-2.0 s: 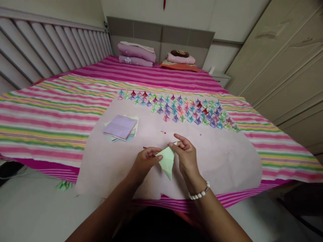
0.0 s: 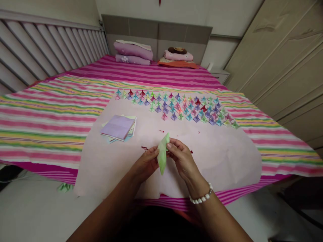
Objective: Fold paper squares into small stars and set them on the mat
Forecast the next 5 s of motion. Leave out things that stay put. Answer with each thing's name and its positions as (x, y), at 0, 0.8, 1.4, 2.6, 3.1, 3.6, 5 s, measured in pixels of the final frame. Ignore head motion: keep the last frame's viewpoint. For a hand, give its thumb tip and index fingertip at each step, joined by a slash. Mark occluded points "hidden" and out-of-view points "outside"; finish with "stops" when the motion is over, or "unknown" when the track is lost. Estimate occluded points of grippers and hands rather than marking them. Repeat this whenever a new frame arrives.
light green origami paper: (163, 153) (163, 154) (165, 151) (163, 153) (161, 142) (164, 146) (163, 148)
left hand: (161, 149)/(164, 148) (162, 151)/(165, 148) (160, 149)/(159, 146) (161, 151)/(163, 143) (151, 136)/(162, 140) (163, 150)/(163, 145) (163, 151)/(166, 147)
right hand: (167, 144)/(165, 139) (167, 143)/(166, 138) (164, 149)/(163, 142) (170, 150)/(165, 145) (172, 146)/(168, 141) (167, 148)/(169, 149) (164, 153)/(165, 153)

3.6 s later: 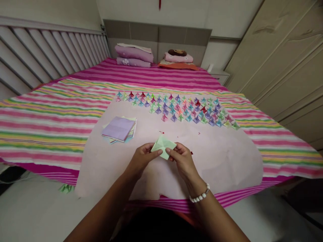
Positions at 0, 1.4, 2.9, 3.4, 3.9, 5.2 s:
light green origami paper: (164, 147) (162, 149) (164, 149) (162, 151) (161, 152) (166, 153)
left hand: (163, 150)/(163, 146) (163, 152)/(165, 148) (162, 152)/(163, 148) (161, 150)/(161, 152) (159, 150)/(158, 150) (162, 153)/(156, 153)

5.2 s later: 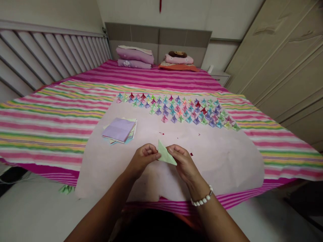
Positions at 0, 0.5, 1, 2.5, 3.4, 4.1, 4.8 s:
left hand: (162, 154)/(155, 154) (163, 150)/(160, 148) (161, 151)/(161, 142) (164, 154)/(161, 152) (161, 144)/(158, 152) (163, 152)/(162, 148) (162, 154)/(162, 151)
right hand: (168, 149)/(168, 153) (165, 150)/(166, 151) (166, 150)/(167, 150) (167, 151)/(167, 147) (160, 156)/(162, 162) (163, 154)/(163, 159) (168, 152)/(167, 150)

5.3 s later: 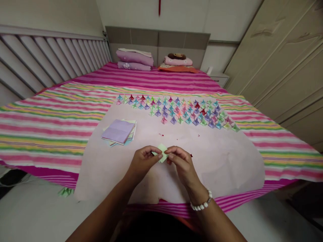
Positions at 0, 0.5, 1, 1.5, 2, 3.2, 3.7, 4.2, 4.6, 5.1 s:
left hand: (164, 155)/(162, 154) (162, 157)/(163, 150) (162, 155)/(164, 154) (161, 152)/(158, 155) (165, 154)/(161, 150) (162, 154)/(159, 153) (162, 155)/(159, 154) (164, 155)/(162, 150) (159, 155)/(163, 156) (164, 160)/(170, 154)

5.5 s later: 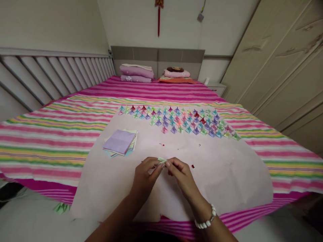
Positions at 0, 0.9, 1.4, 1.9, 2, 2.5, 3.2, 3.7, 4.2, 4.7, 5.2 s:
left hand: (162, 164)/(165, 165) (164, 164)/(162, 158) (162, 160)/(164, 164) (162, 164)/(157, 161) (162, 164)/(158, 162) (164, 166)/(163, 163) (163, 164)/(163, 166) (166, 167)/(160, 165) (164, 163)/(160, 161) (165, 165)/(167, 159) (163, 164)/(166, 163)
right hand: (166, 163)/(164, 167) (160, 169)/(162, 177) (160, 169)/(163, 179) (163, 166)/(164, 174) (164, 166)/(164, 167) (166, 166)/(168, 163) (167, 168)/(168, 166) (166, 165)/(168, 160) (165, 165)/(169, 153) (165, 165)/(170, 152) (165, 164)/(169, 155)

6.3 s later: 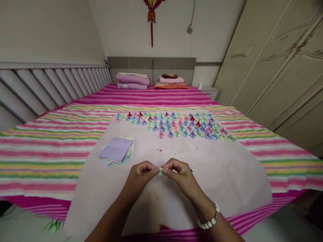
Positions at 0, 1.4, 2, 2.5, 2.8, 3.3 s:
light green origami paper: (160, 171) (162, 149) (161, 145) (160, 147) stops
left hand: (160, 170)/(157, 174) (159, 150)/(161, 150) (159, 146)/(160, 147) (158, 147)/(160, 149) (160, 147)/(160, 147) (157, 148)/(159, 147)
right hand: (162, 170)/(163, 171) (163, 145)/(164, 147) (164, 144)/(164, 144) (162, 146)/(160, 147) (163, 146)/(162, 148) (166, 147)/(163, 147)

